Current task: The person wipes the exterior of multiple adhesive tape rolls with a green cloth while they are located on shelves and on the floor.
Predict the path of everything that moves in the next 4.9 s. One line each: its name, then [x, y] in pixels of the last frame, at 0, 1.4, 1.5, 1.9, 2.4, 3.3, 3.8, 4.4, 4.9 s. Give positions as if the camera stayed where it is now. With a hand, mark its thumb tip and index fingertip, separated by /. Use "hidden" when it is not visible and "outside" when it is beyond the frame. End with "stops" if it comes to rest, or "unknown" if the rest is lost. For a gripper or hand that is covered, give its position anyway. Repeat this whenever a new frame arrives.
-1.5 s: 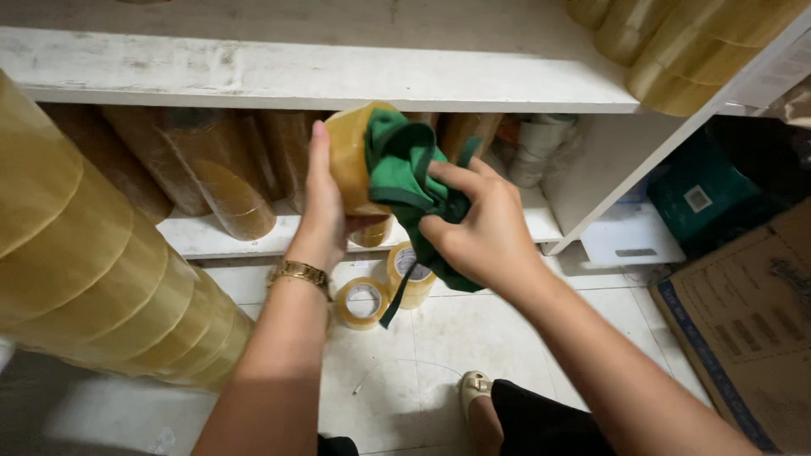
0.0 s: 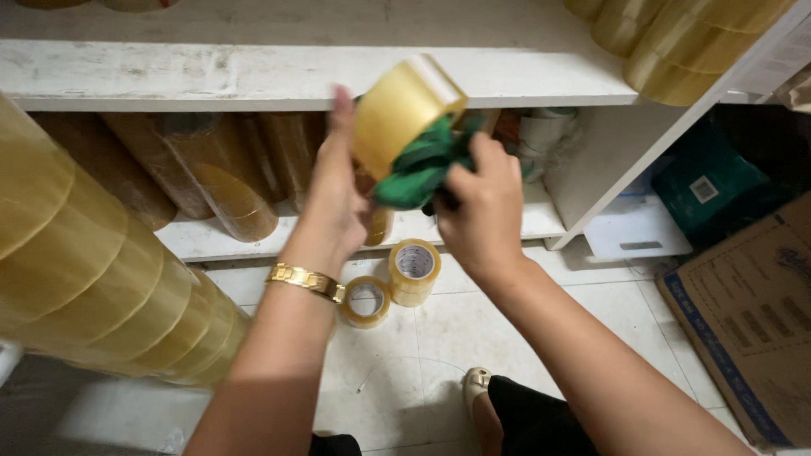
green cloth: [424, 167] [436, 203] [438, 186] [464, 207] [485, 219] [483, 214] [390, 190] [395, 162] [410, 152]
yellowish clear tape roll: [403, 114] [402, 117] [388, 94] [373, 65] [383, 52] stops
yellowish clear tape roll: hidden hidden [306, 310] [306, 310] [306, 310] [355, 253] [434, 150] [402, 174] [380, 190]
left hand: [345, 77]/[368, 107] [413, 110]/[393, 119] [409, 93]/[365, 78] [404, 96]/[321, 30] [391, 171]/[341, 143] [352, 219]/[347, 229] [410, 170]/[389, 150] [392, 218]/[367, 165] [402, 222]/[370, 161]
right hand: [442, 188]/[447, 186] [429, 203]/[428, 173] [432, 207]/[435, 181] [474, 229]/[472, 199] [491, 233]/[497, 202] [487, 232]/[490, 206] [422, 231]/[387, 199] [425, 212]/[398, 170] [422, 210]/[422, 161]

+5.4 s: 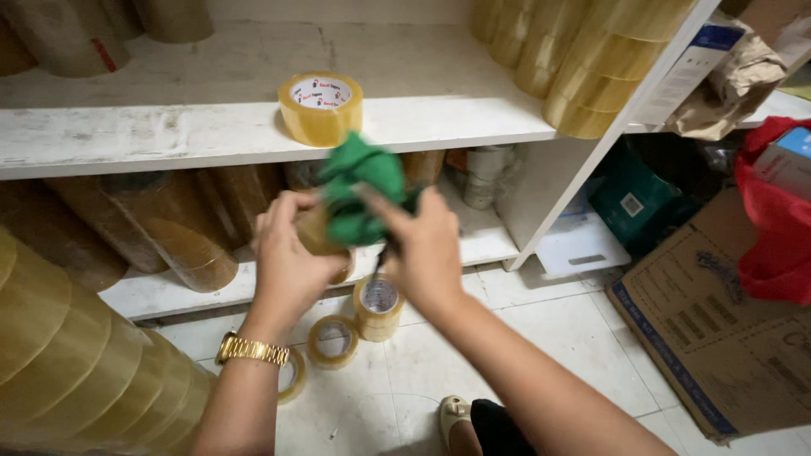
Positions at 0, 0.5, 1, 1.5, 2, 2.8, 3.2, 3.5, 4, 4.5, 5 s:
green cloth: [364, 190] [334, 197] [329, 207] [421, 245] [381, 195] [412, 252] [363, 198] [324, 215] [391, 233] [391, 213] [410, 223]
yellowish clear tape roll: [323, 237] [325, 252] [327, 265] [372, 233] [323, 233] [362, 231] [317, 232] [321, 229] [329, 225] [322, 236] [351, 245]
left hand: [344, 263]/[321, 207] [351, 215]/[341, 213] [284, 214]/[301, 225] [378, 226]/[366, 234] [274, 193]/[309, 237] [381, 235]/[366, 233] [307, 202]/[327, 214] [250, 209]/[285, 217] [263, 190]/[293, 233] [291, 207]/[298, 235] [327, 233]/[333, 232]
right hand: [384, 244]/[366, 201] [365, 233]/[319, 208] [364, 252]/[310, 217] [406, 256]/[399, 230] [393, 245]/[385, 211] [404, 251]/[398, 218] [393, 252]/[368, 216] [348, 252]/[306, 234] [373, 248]/[375, 219] [390, 244]/[399, 199] [414, 252]/[418, 213]

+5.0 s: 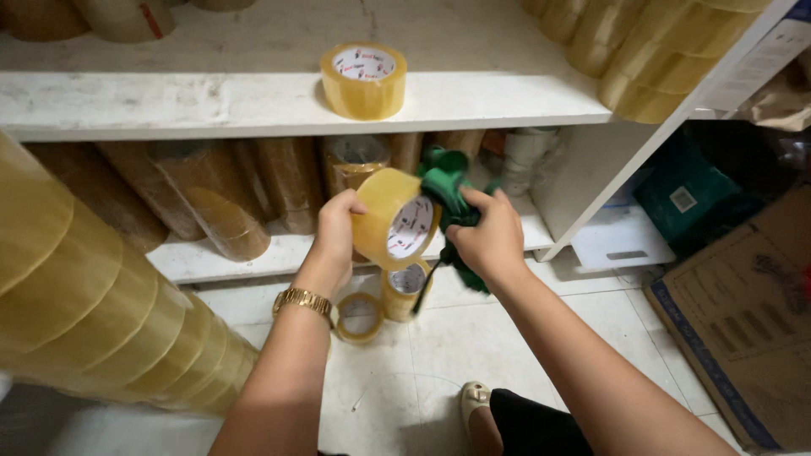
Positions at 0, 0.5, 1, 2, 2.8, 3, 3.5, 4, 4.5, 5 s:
green cloth: [450, 203] [425, 242] [395, 164] [405, 166] [367, 174] [439, 201] [449, 184] [429, 172] [398, 239] [422, 225]
yellowish clear tape roll: [395, 219] [364, 194] [369, 206] [379, 221] [317, 187] [349, 190] [394, 189] [359, 190] [377, 207] [386, 178]
left hand: [366, 207]/[371, 208] [322, 165]/[337, 171] [337, 160]/[364, 178] [357, 157]/[362, 180] [261, 167]/[304, 163] [298, 189]/[318, 193] [416, 183]/[376, 139] [308, 136]/[359, 161] [368, 149]/[364, 184] [371, 166]/[326, 166]
right hand: [452, 232]/[458, 192] [416, 235]/[418, 202] [404, 219]/[408, 175] [420, 221]/[421, 180] [409, 231]/[394, 202] [441, 210]/[440, 177] [453, 207]/[454, 169] [443, 212]/[442, 165] [413, 249]/[406, 258] [416, 225]/[410, 202]

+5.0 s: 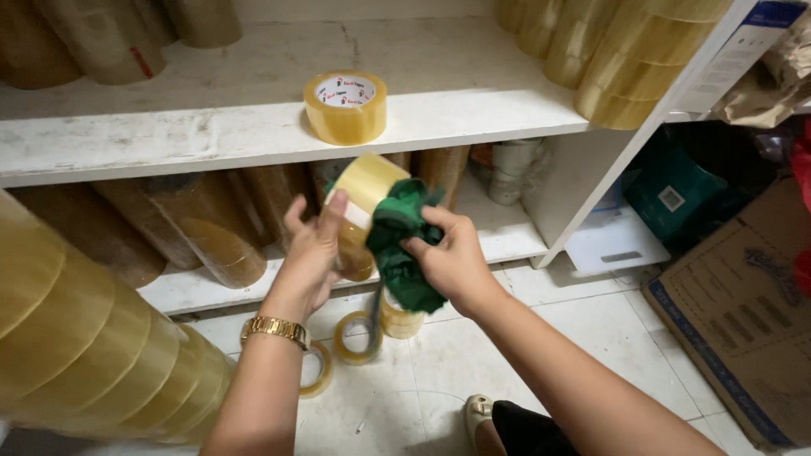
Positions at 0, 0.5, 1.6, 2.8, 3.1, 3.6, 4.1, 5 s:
green cloth: [405, 243] [399, 234] [388, 230] [393, 226] [405, 254] [399, 267] [399, 276] [452, 255]
yellowish clear tape roll: [367, 200] [349, 177] [368, 181] [318, 154] [321, 52] [337, 51] [335, 55] hidden
left hand: [350, 191]/[310, 192] [331, 163]/[323, 184] [324, 149]/[367, 176] [343, 150]/[311, 148] [359, 91]/[273, 32] [362, 87]/[297, 42] [364, 90]/[302, 42] [378, 312]/[389, 294]
right hand: [401, 244]/[393, 222] [388, 229]/[392, 197] [410, 238]/[389, 229] [439, 258]/[415, 239] [447, 276]/[412, 253] [433, 281]/[401, 265] [439, 288]/[404, 271] [478, 272]/[462, 247]

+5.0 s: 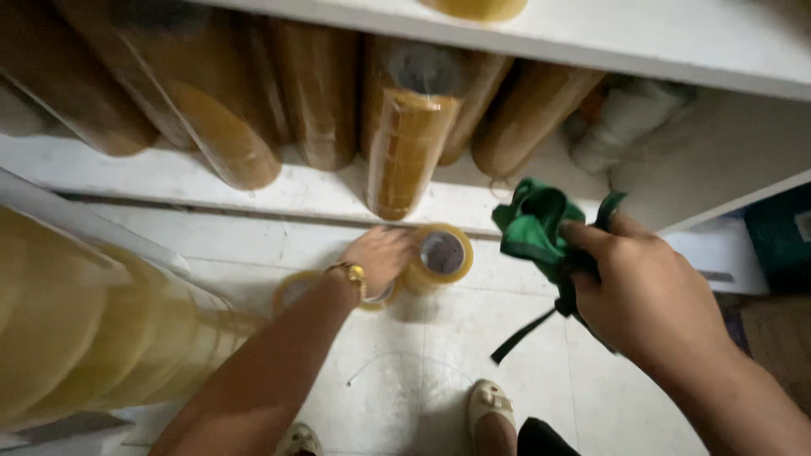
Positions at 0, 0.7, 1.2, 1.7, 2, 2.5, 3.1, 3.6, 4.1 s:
green cloth: [547, 241] [599, 260] [501, 151] [482, 158] [537, 133] [457, 156] [582, 170] [562, 160] [532, 234]
yellowish clear tape roll: [442, 255] [471, 231] [461, 210] [444, 172] [424, 131] [463, 154] [505, 178] [499, 192] [506, 176]
left hand: [403, 263]/[421, 245] [467, 215]/[458, 225] [445, 167]/[425, 142] [415, 107]/[405, 121] [396, 59]/[408, 130] [391, 83]/[414, 140] [507, 184]/[488, 152] [499, 135]/[448, 172] [465, 112]/[435, 150]
right hand: [585, 282]/[563, 233] [621, 282]/[610, 230] [496, 269]/[523, 145] [517, 244]/[469, 171] [556, 229]/[512, 139] [493, 224]/[434, 172] [571, 220]/[587, 175] [540, 228]/[561, 177] [524, 231]/[523, 194]

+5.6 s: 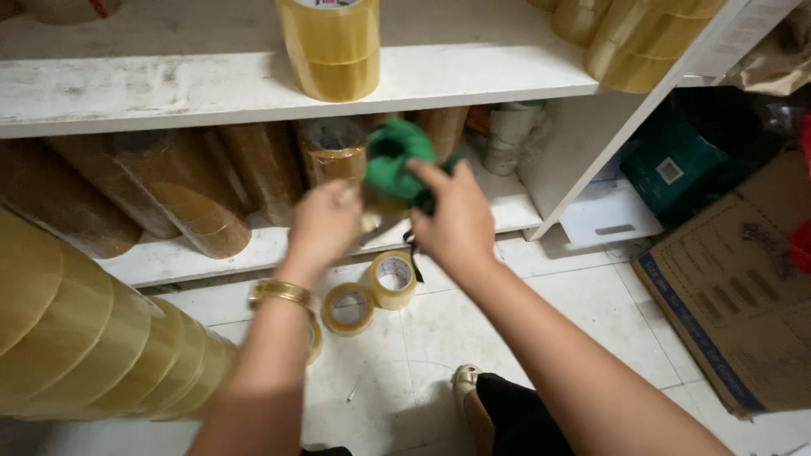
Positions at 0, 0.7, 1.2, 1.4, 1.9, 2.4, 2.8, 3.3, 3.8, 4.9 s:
green cloth: [403, 165] [307, 171] [336, 144] [390, 214] [342, 163] [360, 153] [423, 215] [411, 176] [439, 156] [425, 208]
yellowish clear tape roll: [378, 213] [357, 190] [338, 168] [328, 158] [344, 163] [360, 168] [373, 172] [357, 195] [374, 168] [338, 174]
left hand: [363, 194]/[364, 194] [306, 166]/[319, 182] [280, 173]/[284, 163] [243, 140]/[281, 147] [323, 186]/[314, 182] [298, 144]/[316, 182] [353, 145]/[366, 158] [296, 151]/[322, 188] [336, 142]/[365, 175] [284, 175]/[305, 176]
right hand: [417, 219]/[408, 165] [336, 192]/[296, 170] [368, 191]/[327, 152] [379, 217]/[377, 179] [372, 215]/[335, 177] [376, 211]/[354, 160] [411, 211]/[409, 184] [416, 204]/[414, 179] [434, 188]/[441, 145] [424, 217]/[418, 182]

